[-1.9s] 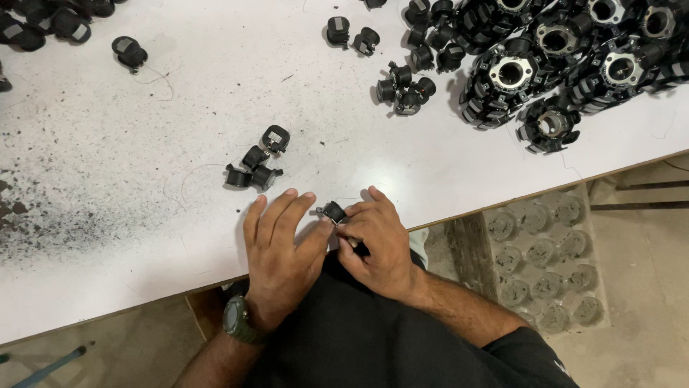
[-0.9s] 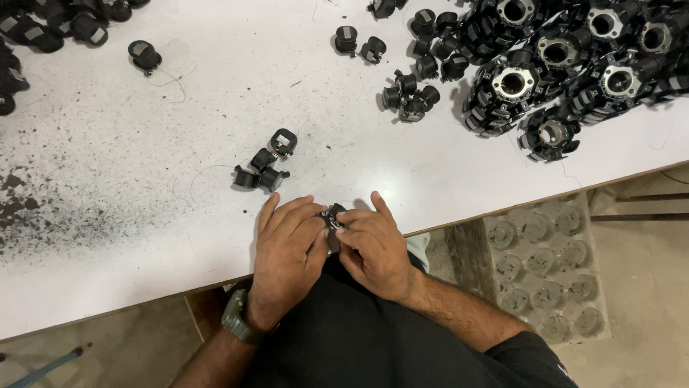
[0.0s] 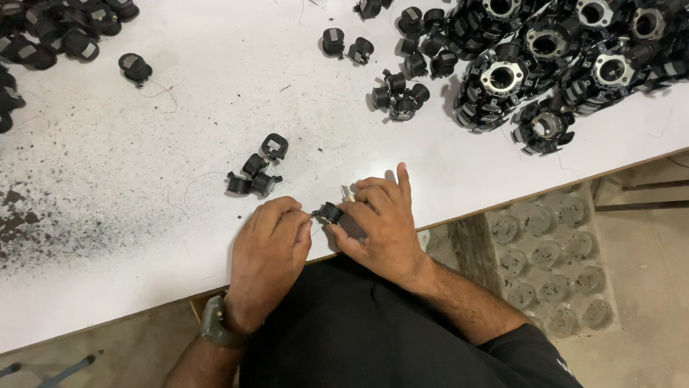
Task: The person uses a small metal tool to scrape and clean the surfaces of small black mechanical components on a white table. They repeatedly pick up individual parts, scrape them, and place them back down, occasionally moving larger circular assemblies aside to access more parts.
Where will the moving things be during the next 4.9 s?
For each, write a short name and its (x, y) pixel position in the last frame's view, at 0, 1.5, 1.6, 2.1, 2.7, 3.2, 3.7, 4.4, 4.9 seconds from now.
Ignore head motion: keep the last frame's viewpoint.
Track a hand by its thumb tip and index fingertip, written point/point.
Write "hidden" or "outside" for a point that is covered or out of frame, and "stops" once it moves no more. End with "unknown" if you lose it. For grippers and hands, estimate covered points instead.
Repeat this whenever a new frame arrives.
small black coil component: (331, 213) (329, 219) (330, 219) (332, 214) (363, 154) stops
small black coil component: (264, 184) (264, 184) (264, 184) (264, 184) (280, 195) (309, 221) (321, 220) stops
small metal scraper blade with taped handle: (347, 194) (343, 246) (344, 246) (345, 235) (347, 194) (322, 196) (332, 197) (333, 197) (340, 240)
left hand: (309, 225)/(304, 216) (318, 232)/(310, 229) (317, 230)/(311, 228) (322, 231)/(316, 228) (280, 212)/(267, 196) (298, 234)/(294, 214) (301, 234)/(309, 214) (309, 236)/(308, 227) (311, 234)/(308, 226)
right hand: (333, 230)/(343, 209) (338, 247)/(338, 239) (339, 246)/(339, 237) (339, 237)/(339, 227) (355, 213)/(342, 204) (319, 241)/(318, 210) (325, 234)/(332, 214) (323, 238)/(331, 211) (337, 247)/(336, 235)

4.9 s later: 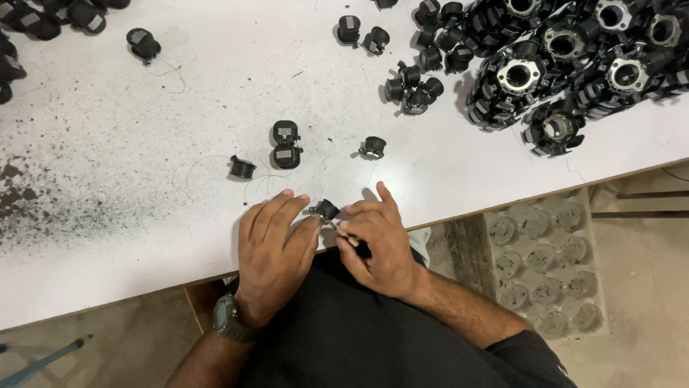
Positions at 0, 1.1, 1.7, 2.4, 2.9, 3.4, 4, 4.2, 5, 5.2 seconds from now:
small black coil component: (325, 210) (326, 211) (324, 210) (332, 212) (331, 213) (329, 216) (329, 217) (327, 218) (334, 214) (349, 186)
small metal scraper blade with taped handle: (344, 233) (333, 233) (339, 213) (345, 191) (345, 194) (341, 196) (341, 196) (342, 196) (346, 238) (363, 219)
left hand: (316, 225)/(313, 217) (316, 227)/(313, 219) (311, 227)/(309, 216) (313, 224)/(314, 212) (313, 230)/(309, 222) (318, 223)/(313, 213) (319, 221)/(316, 213) (309, 224)/(305, 220) (320, 227)/(315, 226) (322, 204)/(317, 203)
right hand: (341, 239)/(341, 227) (335, 243)/(336, 236) (337, 238)/(330, 232) (334, 228)/(338, 204) (332, 231)/(341, 208) (329, 234)/(336, 210) (328, 233)/(335, 209) (328, 235)/(335, 210) (340, 240)/(338, 232) (352, 212)/(349, 200)

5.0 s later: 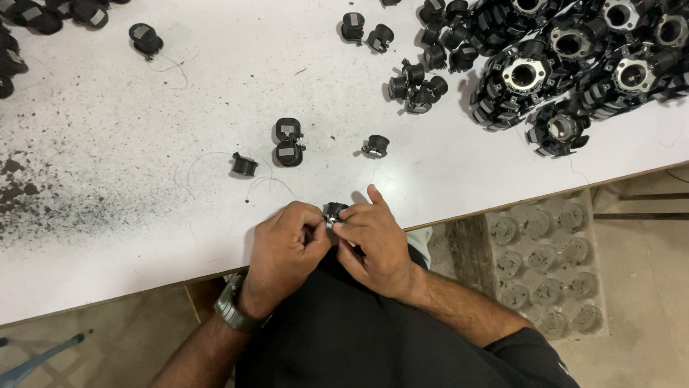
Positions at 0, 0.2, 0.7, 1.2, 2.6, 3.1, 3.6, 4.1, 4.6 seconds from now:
small black coil component: (335, 212) (350, 185) (374, 156) stops
small black coil component: (289, 153) (289, 153) (312, 188) (319, 214) (327, 210) (326, 211) (326, 212) (325, 213) (327, 206)
small metal scraper blade with taped handle: (347, 237) (364, 218) (352, 180) (334, 186) (344, 234) (344, 236) (342, 237) (344, 224) (346, 210)
left hand: (321, 226)/(316, 224) (323, 203)/(318, 201) (316, 194)/(316, 166) (313, 221)/(312, 168) (316, 224)/(310, 215) (312, 225)/(312, 225) (315, 227)/(312, 219) (313, 226)/(313, 220) (302, 227)/(295, 213)
right hand: (341, 239)/(339, 230) (353, 211)/(350, 199) (349, 217)/(343, 195) (326, 229)/(327, 200) (340, 239)/(342, 227) (337, 238)/(336, 230) (337, 238)/(336, 231) (335, 239)/(333, 235) (348, 228)/(340, 215)

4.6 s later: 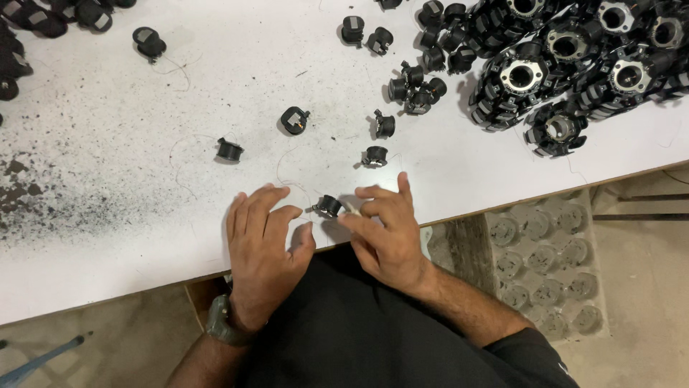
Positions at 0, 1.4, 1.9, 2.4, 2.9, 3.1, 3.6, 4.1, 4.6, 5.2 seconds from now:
small black coil component: (328, 206) (324, 215) (322, 216) (323, 216) (331, 210) (331, 209) (331, 209) (373, 162) stops
small black coil component: (228, 150) (228, 150) (228, 150) (228, 150) (228, 150) (228, 150) (228, 150) (228, 150) (309, 211) (324, 212)
small metal scraper blade with taped handle: (347, 210) (338, 194) (337, 195) (339, 195) (341, 234) (341, 235) (342, 235) (381, 183) (332, 184) (350, 207)
left hand: (303, 228)/(297, 214) (311, 221)/(312, 217) (307, 217)/(303, 214) (308, 221)/(308, 222) (317, 219)/(318, 219) (318, 219)/(318, 220) (317, 220)/(317, 219) (252, 160)/(204, 146) (312, 224)/(308, 211) (313, 230)/(310, 221)
right hand: (349, 228)/(340, 215) (327, 233)/(332, 210) (328, 234)/(331, 209) (330, 235)/(333, 208) (337, 242)/(343, 230) (338, 240)/(341, 231) (337, 237)/(337, 230) (378, 191)/(377, 184) (324, 233)/(324, 197) (342, 229)/(341, 219)

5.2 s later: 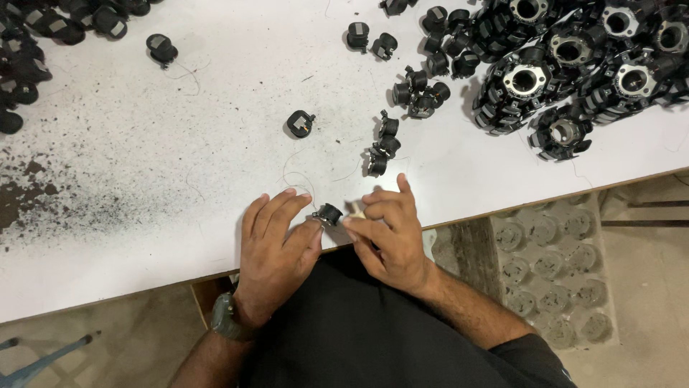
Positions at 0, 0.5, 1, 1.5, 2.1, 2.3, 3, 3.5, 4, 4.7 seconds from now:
small black coil component: (328, 214) (328, 213) (328, 215) (327, 216) (329, 213) (329, 214) (329, 218) (333, 218) (335, 215) (360, 162)
small black coil component: (299, 124) (299, 124) (299, 124) (299, 124) (299, 124) (299, 124) (299, 124) (299, 124) (299, 124) (319, 170)
small metal scraper blade with taped handle: (354, 209) (344, 233) (344, 236) (344, 214) (344, 189) (344, 193) (343, 195) (349, 243) (348, 240) (353, 184)
left hand: (317, 232)/(315, 223) (319, 233)/(314, 231) (314, 230)/(315, 222) (316, 231)/(316, 224) (309, 222)/(308, 210) (307, 227)/(304, 217) (310, 225)/(307, 222) (321, 228)/(315, 224) (325, 228)/(318, 225) (326, 187)/(314, 165)
right hand: (346, 231)/(345, 221) (342, 239)/(339, 230) (341, 240)/(339, 233) (337, 244)/(335, 239) (332, 230)/(340, 201) (330, 231)/(338, 206) (333, 234)/(335, 207) (341, 243)/(341, 234) (341, 240)/(339, 231) (340, 223)/(344, 197)

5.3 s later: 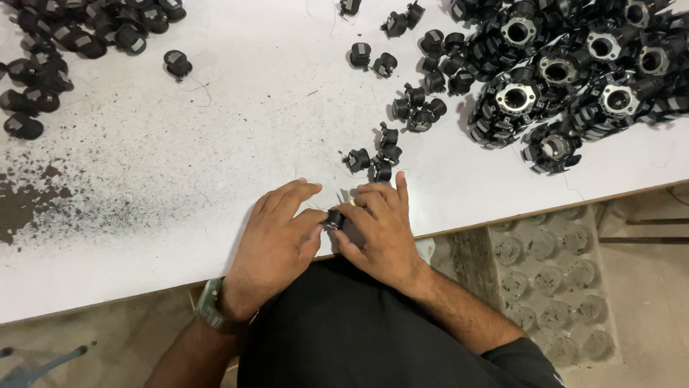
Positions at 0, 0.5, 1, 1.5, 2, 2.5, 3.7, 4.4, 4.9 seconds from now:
small metal scraper blade with taped handle: (346, 196) (347, 199) (347, 200) (344, 201) (343, 201) (346, 200) (352, 250) (354, 245) (438, 187)
left hand: (318, 231)/(324, 215) (302, 233)/(300, 228) (319, 233)/(321, 221) (316, 228)/(315, 220) (321, 239)/(327, 208) (313, 234)/(312, 225) (326, 236)/(320, 233) (331, 236)/(325, 230) (412, 170)/(422, 123)
right hand: (336, 237)/(337, 209) (336, 238)/(341, 212) (336, 237)/(338, 212) (337, 238)/(335, 212) (337, 240)/(336, 214) (336, 240)/(339, 215) (345, 250)/(347, 241) (350, 244)/(348, 235) (437, 200)/(455, 187)

